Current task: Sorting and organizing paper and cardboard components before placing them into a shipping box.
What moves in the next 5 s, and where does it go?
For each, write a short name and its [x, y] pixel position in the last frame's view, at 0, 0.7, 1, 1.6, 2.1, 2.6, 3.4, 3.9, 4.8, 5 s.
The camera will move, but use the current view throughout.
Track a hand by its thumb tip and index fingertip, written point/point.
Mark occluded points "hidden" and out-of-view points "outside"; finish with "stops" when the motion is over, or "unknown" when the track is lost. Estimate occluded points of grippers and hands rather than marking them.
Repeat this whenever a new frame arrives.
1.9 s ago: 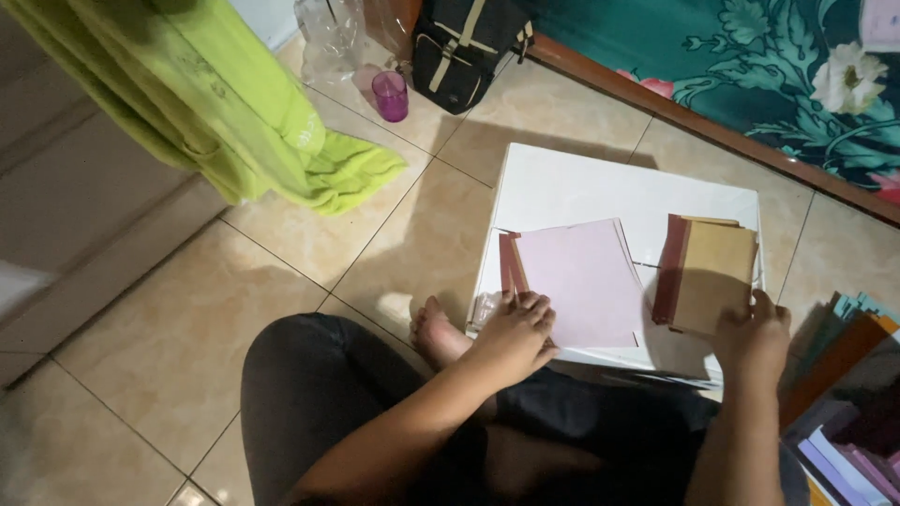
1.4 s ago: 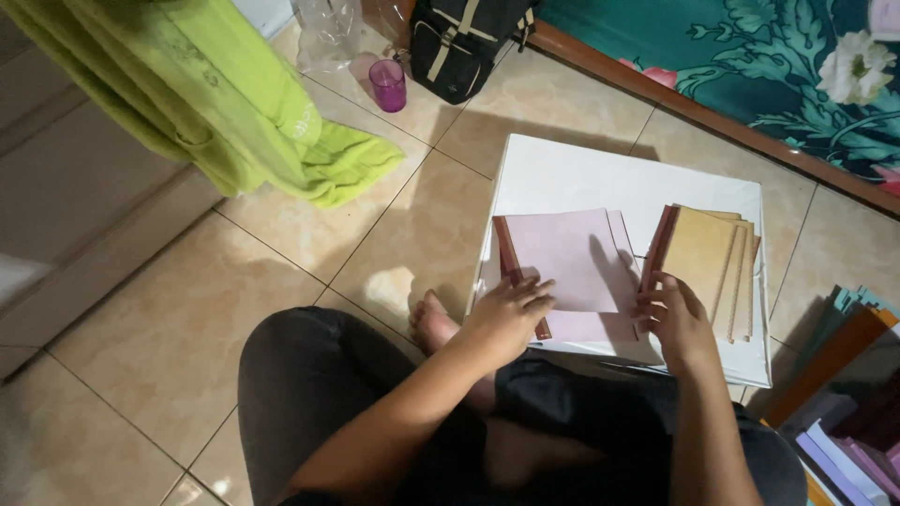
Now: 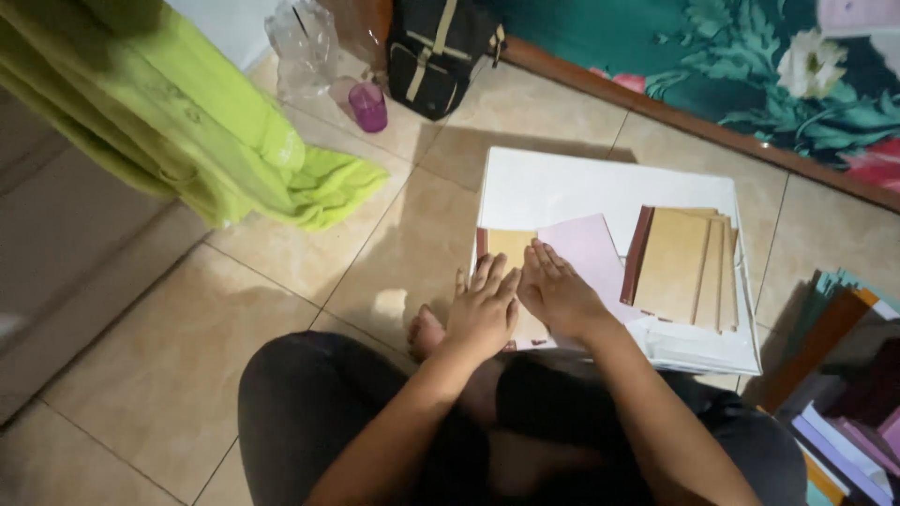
tan and pink folding card: [509, 281] [569, 271] [675, 269] [659, 269] [659, 269] [659, 269] [659, 269] hidden hidden hidden
tan and pink folding card: [585, 253] [560, 279] [550, 289] [537, 284] [541, 285] [511, 285] [524, 282] [640, 265] [688, 279] [688, 279]
tan and pink folding card: hidden hidden hidden hidden hidden [559, 266] [559, 266] [530, 285] [553, 282] [543, 281]
left hand: [514, 303]/[517, 271] [566, 363]/[571, 293] [523, 344]/[523, 322] [508, 347]/[515, 316] [539, 338]/[526, 307] [480, 291]/[486, 257] [544, 341]/[530, 301] [526, 292]/[488, 244] [522, 304]/[530, 267] [526, 313]/[524, 302]
right hand: [528, 289]/[532, 251] [623, 300]/[613, 291] [708, 297]/[735, 277] [594, 305]/[600, 284] [596, 288]/[617, 265] [522, 335]/[531, 307] [571, 328]/[561, 304] [669, 294]/[680, 257] [587, 304]/[610, 279] [616, 272]/[582, 263]

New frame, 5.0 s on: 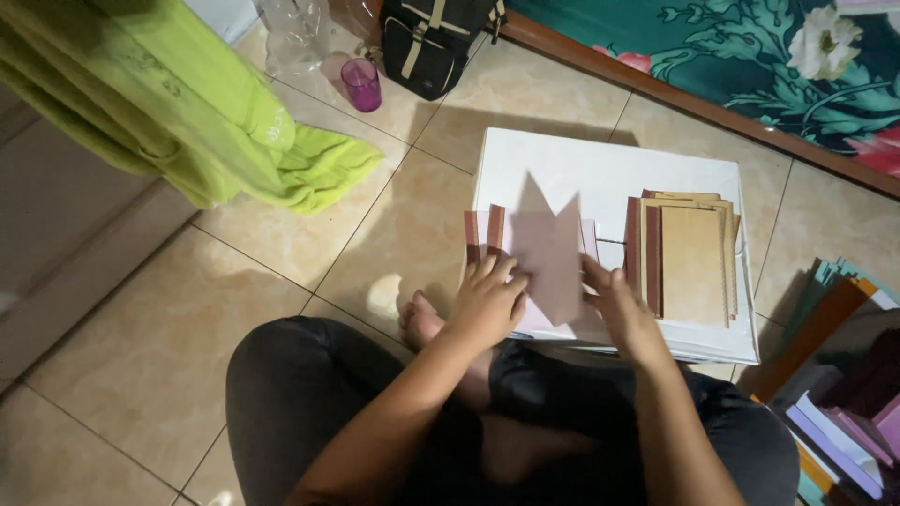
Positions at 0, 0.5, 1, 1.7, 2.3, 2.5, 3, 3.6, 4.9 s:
tan and pink folding card: [541, 264] [515, 259] [516, 257] [517, 259] [597, 273] [712, 264] [719, 269] stops
tan and pink folding card: hidden [553, 251] [553, 251] [553, 251] [553, 251] [570, 270] [553, 265] [576, 268] [550, 275]
left hand: [523, 297]/[521, 286] [524, 295]/[523, 263] [520, 291]/[522, 263] [529, 302]/[526, 268] [586, 349]/[598, 290] [537, 293]/[486, 233] [495, 265]/[472, 220] [542, 307]/[545, 295] [549, 342]/[564, 297]
right hand: [618, 256]/[581, 246] [533, 307]/[535, 271] [526, 263]/[538, 225] [544, 305]/[542, 285] [621, 308]/[616, 290] [726, 287]/[754, 266] [587, 303]/[601, 270] [604, 285]/[594, 269] [576, 296]/[575, 277]

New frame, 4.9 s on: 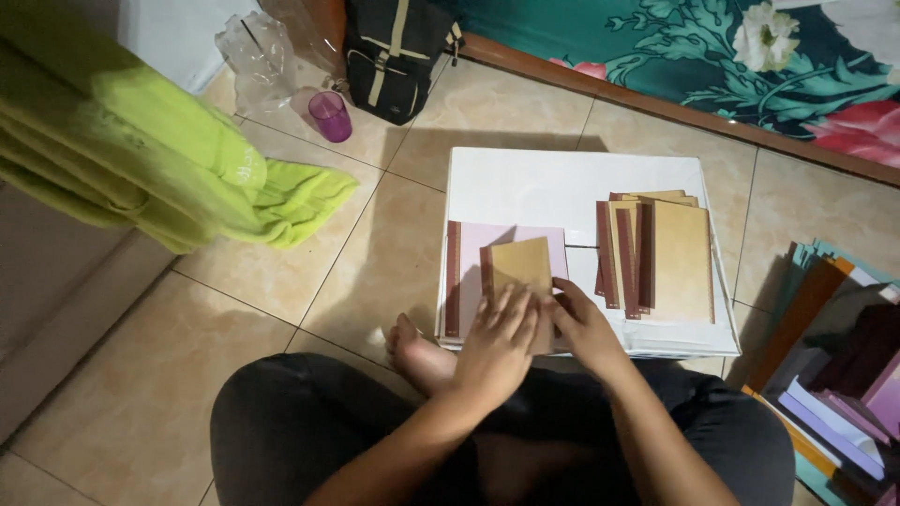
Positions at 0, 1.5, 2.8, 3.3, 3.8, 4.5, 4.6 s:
tan and pink folding card: [517, 285] [668, 268] hidden hidden hidden hidden hidden
tan and pink folding card: [471, 270] [504, 286] hidden hidden hidden hidden hidden
stack of folded tan and pink cards: [654, 256] [654, 256] [713, 250] [626, 254] [545, 271] [552, 272] [555, 270]
left hand: [528, 351]/[537, 305] [522, 374]/[507, 296] [704, 277]/[672, 238] [599, 280]/[591, 262] [531, 291]/[495, 244] [509, 284]/[503, 267] [518, 277]/[494, 244]
right hand: [548, 303]/[548, 284] [516, 293]/[522, 251] [743, 286]/[756, 273] [686, 256]/[729, 214] [580, 297]/[583, 263] [594, 281]/[590, 270] [599, 284]/[594, 274]

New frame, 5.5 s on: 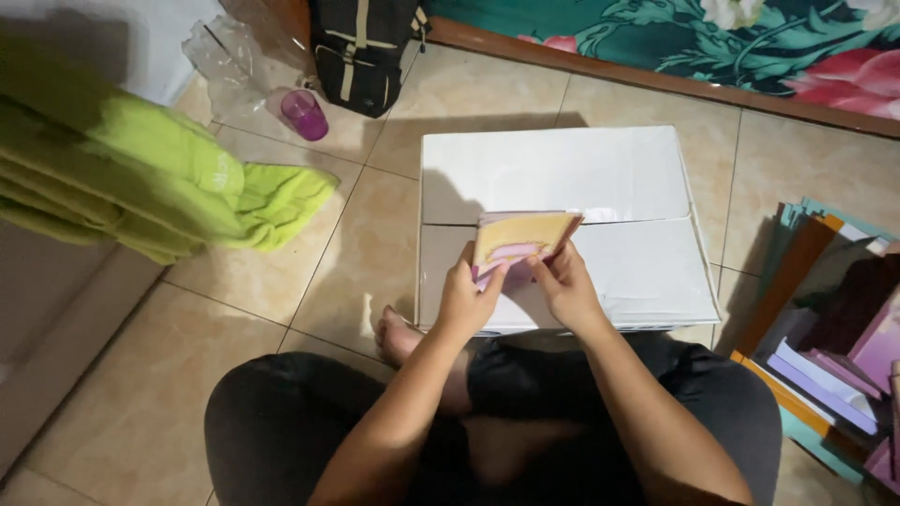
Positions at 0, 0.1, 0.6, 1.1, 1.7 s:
stack of folded tan and pink cards: [520, 249] [522, 248] [632, 199] outside outside
left hand: [508, 265]/[493, 250] [510, 266]/[496, 246] [620, 251]/[601, 230] [876, 420]/[842, 393] outside/[879, 401]
right hand: [527, 263]/[529, 241] [533, 261]/[532, 247] [638, 248]/[658, 215] [883, 426]/outside outside

